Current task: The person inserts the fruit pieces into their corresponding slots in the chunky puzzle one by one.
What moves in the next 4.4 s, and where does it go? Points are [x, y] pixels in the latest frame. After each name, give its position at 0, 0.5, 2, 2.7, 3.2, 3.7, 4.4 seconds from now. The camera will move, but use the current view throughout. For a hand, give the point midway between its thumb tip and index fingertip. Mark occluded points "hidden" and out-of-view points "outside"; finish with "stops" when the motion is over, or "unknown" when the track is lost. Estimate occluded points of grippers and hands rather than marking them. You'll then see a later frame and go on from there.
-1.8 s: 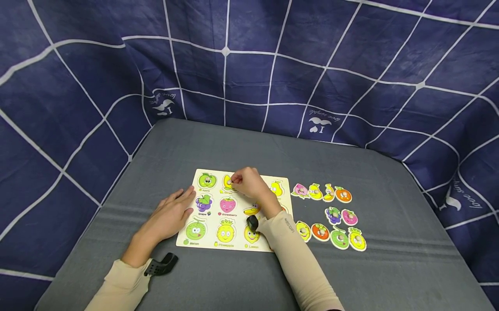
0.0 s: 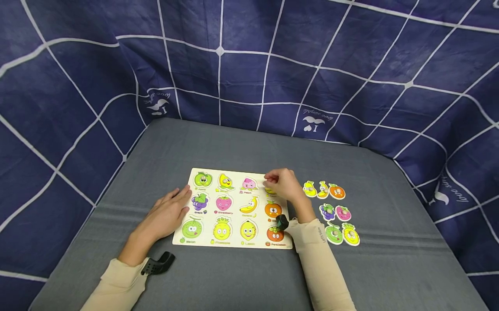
pink peach puzzle piece: hidden hidden [294, 188] [294, 188] [294, 187] [293, 185] [284, 184]
right hand: [262, 183] [277, 182] [295, 190] [295, 190] [296, 189] [295, 187] [284, 186]

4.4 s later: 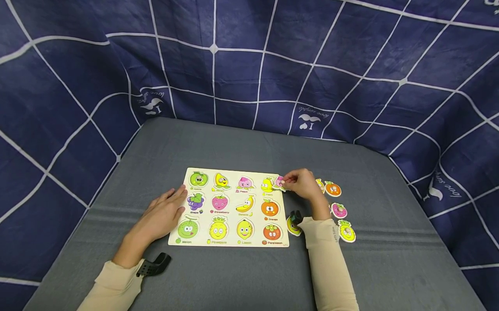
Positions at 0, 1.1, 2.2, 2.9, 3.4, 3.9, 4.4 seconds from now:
pink peach puzzle piece: [280, 182] [262, 182] [247, 182] stops
right hand: [281, 184] [262, 184] [246, 184] [243, 185] [243, 185] [244, 185] [251, 184]

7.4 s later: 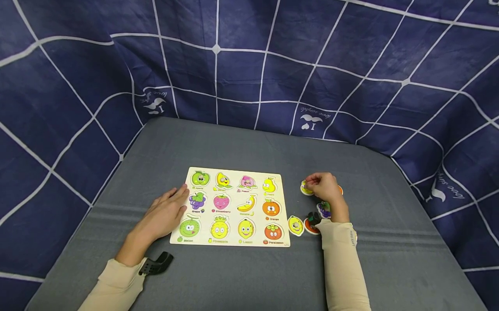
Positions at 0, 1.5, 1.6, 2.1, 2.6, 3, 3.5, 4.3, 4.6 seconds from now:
yellow pear puzzle piece: [306, 188] [306, 187] [306, 187] [304, 185] [299, 184] [296, 183] [290, 182] [278, 185] [272, 185]
right hand: [305, 185] [307, 189] [307, 189] [306, 188] [300, 186] [296, 185] [290, 185] [278, 187] [273, 187]

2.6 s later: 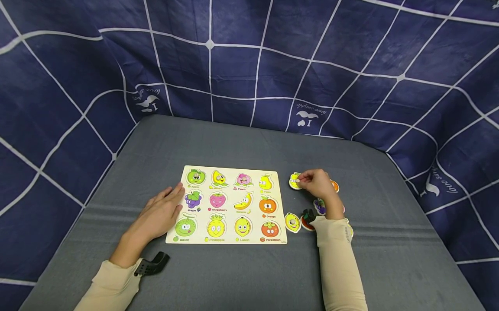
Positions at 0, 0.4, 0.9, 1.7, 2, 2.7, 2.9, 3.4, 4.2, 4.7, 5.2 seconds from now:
yellow pear puzzle piece: [296, 181] [292, 180] [286, 180] [275, 182] [269, 182] stops
right hand: [297, 183] [292, 183] [286, 183] [275, 184] [270, 184] [266, 184] [265, 184] [266, 184] [265, 184] [266, 183] [271, 178]

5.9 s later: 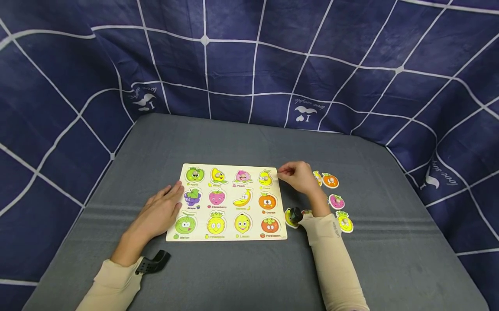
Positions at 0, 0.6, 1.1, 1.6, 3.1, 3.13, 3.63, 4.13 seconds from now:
right hand: [277, 175] [292, 181] [303, 189] [311, 194] [323, 204] stops

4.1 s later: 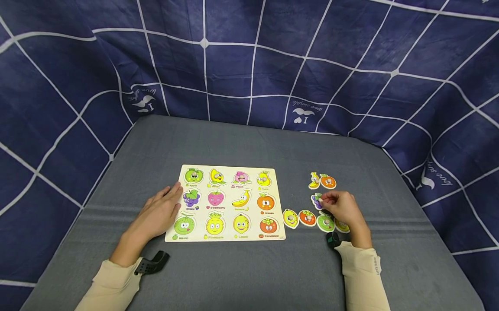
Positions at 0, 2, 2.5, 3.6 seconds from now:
purple grape puzzle piece: [319, 201] [297, 200] [290, 201] [266, 201]
right hand: [321, 204] [298, 203] [291, 203] [267, 203]

